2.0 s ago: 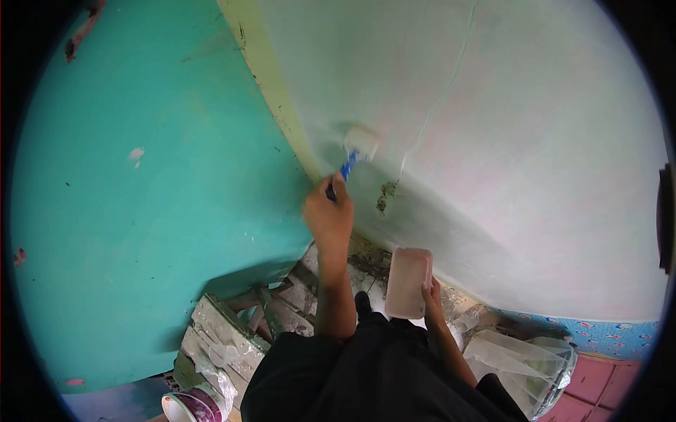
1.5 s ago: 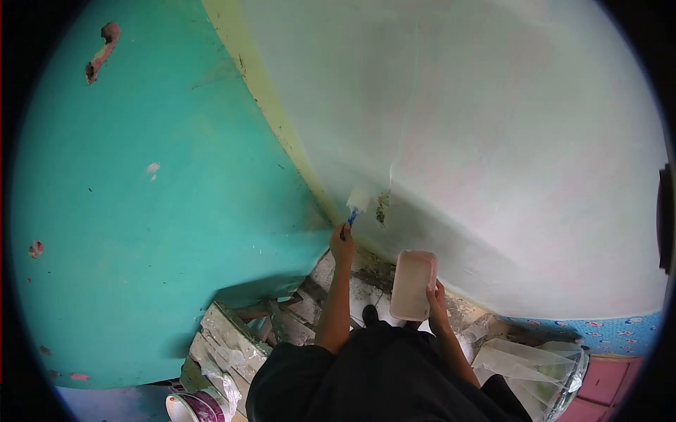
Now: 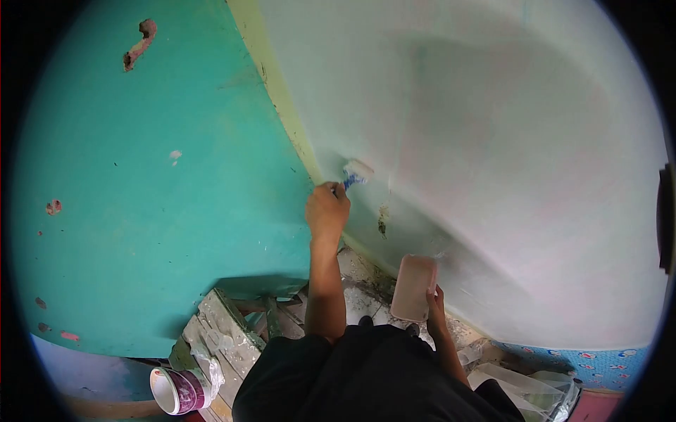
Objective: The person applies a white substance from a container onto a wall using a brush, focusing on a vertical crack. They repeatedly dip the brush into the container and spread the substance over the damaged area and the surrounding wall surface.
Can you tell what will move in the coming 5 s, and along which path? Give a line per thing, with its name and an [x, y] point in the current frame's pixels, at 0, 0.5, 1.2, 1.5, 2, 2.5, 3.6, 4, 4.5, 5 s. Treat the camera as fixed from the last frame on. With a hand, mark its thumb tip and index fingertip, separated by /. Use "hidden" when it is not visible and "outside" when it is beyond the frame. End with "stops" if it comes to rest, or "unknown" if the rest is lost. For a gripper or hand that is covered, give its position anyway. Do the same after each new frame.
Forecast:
blue-handled paintbrush: [352, 179] [344, 113] [360, 218] [360, 170] [366, 203] [352, 215] [360, 238] [360, 237] [352, 219] [368, 259]
pink rectangular plastic container: [413, 288] [412, 291] [413, 292] [408, 293] [410, 294] [407, 292] [408, 297] [397, 301] [385, 310] [397, 316]
left hand: [341, 185]/[335, 187] [332, 139]/[335, 136] [352, 225]/[351, 226] [349, 182]/[348, 182] [357, 216]/[357, 211] [350, 220]/[345, 222] [358, 245]/[358, 247] [357, 243]/[355, 245] [347, 227]/[349, 230] [366, 261]/[364, 264]
right hand: [430, 290]/[433, 283] [427, 292]/[430, 286] [428, 294]/[432, 288] [424, 294]/[427, 288] [425, 296]/[429, 290] [422, 295]/[426, 288] [422, 298]/[427, 293] [409, 302]/[414, 298] [396, 310]/[402, 308] [405, 318]/[414, 312]

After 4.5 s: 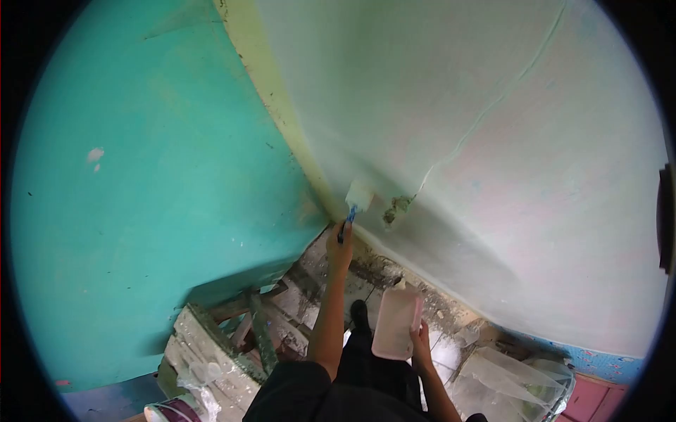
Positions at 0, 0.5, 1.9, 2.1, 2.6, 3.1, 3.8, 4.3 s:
blue-handled paintbrush: [353, 211] [365, 248] [370, 249] [367, 252] [370, 245] [372, 248] [367, 254] [362, 233]
left hand: [348, 224]/[348, 225] [363, 251]/[360, 254] [368, 254]/[366, 254] [367, 255]/[364, 259] [367, 254]/[366, 253] [370, 252]/[368, 255] [365, 258]/[363, 260] [357, 244]/[359, 244]

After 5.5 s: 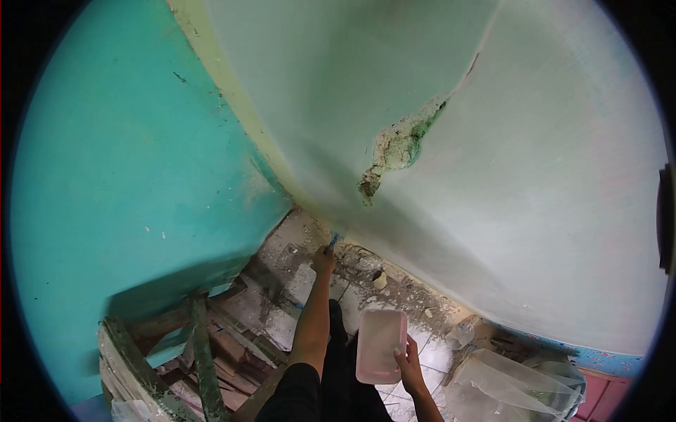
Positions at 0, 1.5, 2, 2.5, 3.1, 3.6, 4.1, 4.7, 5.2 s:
blue-handled paintbrush: [335, 239] [331, 223] [272, 286] [231, 375] [285, 347] [292, 351] [302, 349] [294, 263] [321, 220]
pink rectangular plastic container: [381, 346] [388, 351] [392, 337] [352, 332] [359, 339] [354, 348] [389, 310] [386, 281] [378, 313]
left hand: [331, 246]/[328, 248] [326, 232]/[324, 235] [247, 299]/[243, 288] [204, 348]/[201, 341] [302, 337]/[273, 327] [302, 339]/[281, 338] [254, 355]/[266, 352] [277, 283]/[283, 278] [314, 228]/[313, 226]
right hand: [395, 351]/[405, 334] [403, 356]/[412, 338] [421, 345]/[422, 320] [395, 346]/[389, 310] [412, 353]/[402, 305] [400, 362]/[394, 316] [429, 325]/[424, 298] [416, 295]/[418, 276] [397, 320]/[408, 303]

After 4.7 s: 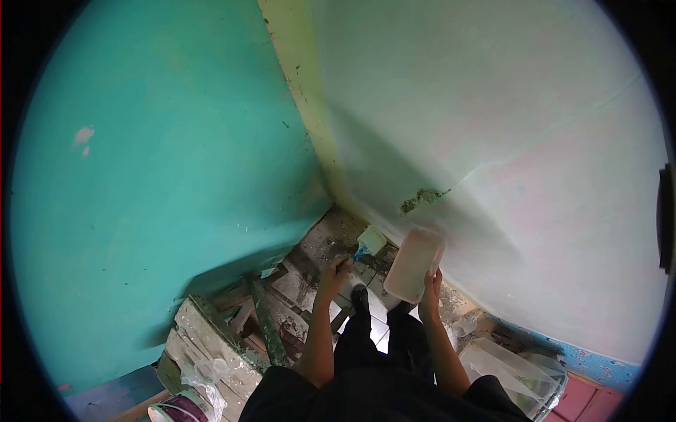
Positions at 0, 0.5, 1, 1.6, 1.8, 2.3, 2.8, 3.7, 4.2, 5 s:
blue-handled paintbrush: [360, 252] [364, 221] [361, 224] [373, 208] [376, 212] [364, 231] [376, 223] [356, 226] [361, 209] [349, 219]
pink rectangular plastic container: [414, 265] [406, 287] [401, 292] [395, 290] [396, 290] [402, 293] [398, 291] stops
left hand: [350, 263]/[351, 261] [359, 227]/[358, 225] [357, 229]/[357, 232] [363, 220]/[361, 218] [369, 220]/[368, 218] [360, 237]/[358, 238] [372, 232]/[371, 232] [351, 231]/[350, 232] [354, 219]/[352, 218] [345, 225]/[345, 226]
right hand: [430, 273]/[432, 263] [418, 291]/[425, 282] [411, 292]/[418, 286] [407, 292]/[412, 284] [409, 292]/[416, 284] [413, 294]/[420, 288] [410, 292]/[416, 285] [409, 295]/[416, 289] [406, 293]/[413, 287] [407, 290]/[412, 286]

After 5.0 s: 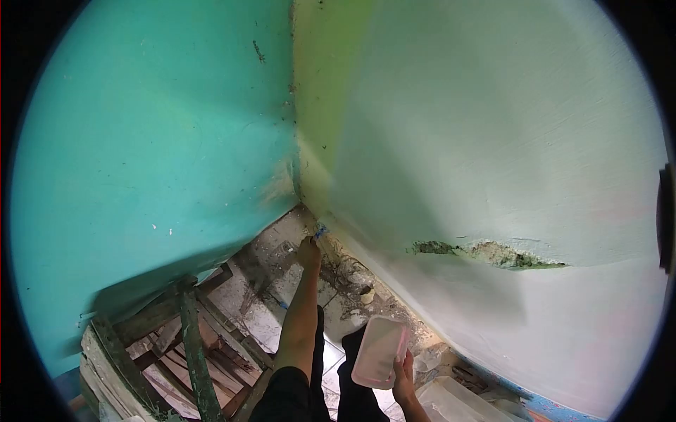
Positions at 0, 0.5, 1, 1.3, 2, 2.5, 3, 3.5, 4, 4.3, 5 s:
blue-handled paintbrush: [320, 231] [339, 224] [340, 224] [318, 256] outside outside [352, 394] [331, 310] [329, 222] [319, 226] [328, 209]
pink rectangular plastic container: [380, 352] [374, 351] [377, 347] [386, 355] [385, 383] [391, 389] [404, 359] [408, 330] [393, 338] [383, 336] [375, 339]
left hand: [314, 238]/[313, 238] [323, 237]/[321, 233] [326, 236]/[325, 231] [309, 264]/[306, 260] outside outside/[421, 420] [310, 409]/[313, 397] [312, 327]/[317, 317] [317, 231]/[318, 225] [310, 233]/[311, 230] [310, 224]/[310, 219]
right hand: [398, 357]/[400, 346] [392, 357]/[399, 342] [394, 355]/[401, 339] [408, 364]/[410, 345] [421, 395]/[415, 362] [427, 402]/[424, 366] [436, 375]/[428, 348] [436, 345]/[432, 323] [414, 348]/[416, 332] [402, 343]/[403, 331] [393, 347]/[394, 334]

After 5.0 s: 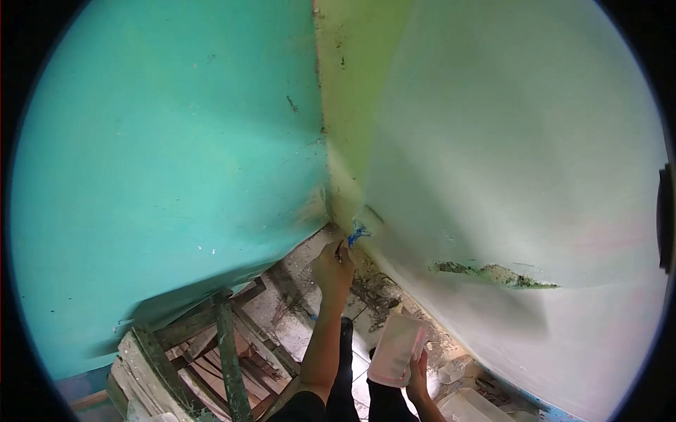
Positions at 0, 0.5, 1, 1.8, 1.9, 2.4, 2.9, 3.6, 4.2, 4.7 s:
blue-handled paintbrush: [358, 233] [356, 235] [347, 232] [341, 245] [346, 239] [351, 223] [352, 255] [369, 226] [348, 217] [342, 217]
pink rectangular plastic container: [398, 349] [398, 350] [402, 354] [402, 355] [403, 356] [396, 356] [400, 357] [399, 364] [398, 387] [391, 400]
left hand: [342, 247]/[342, 242] [345, 244]/[344, 238] [338, 240]/[336, 241] [337, 248]/[336, 248] [338, 246]/[337, 248] [336, 241]/[335, 235] [347, 259]/[345, 260] [349, 244]/[350, 236] [337, 226]/[333, 229] [332, 230]/[331, 224]
right hand: [414, 356]/[416, 345] [415, 357]/[416, 345] [420, 361]/[421, 349] [418, 362]/[421, 350] [418, 364]/[420, 352] [414, 363]/[414, 350] [416, 364]/[420, 352] [419, 374]/[423, 356] [419, 397]/[425, 373] [412, 411]/[423, 384]

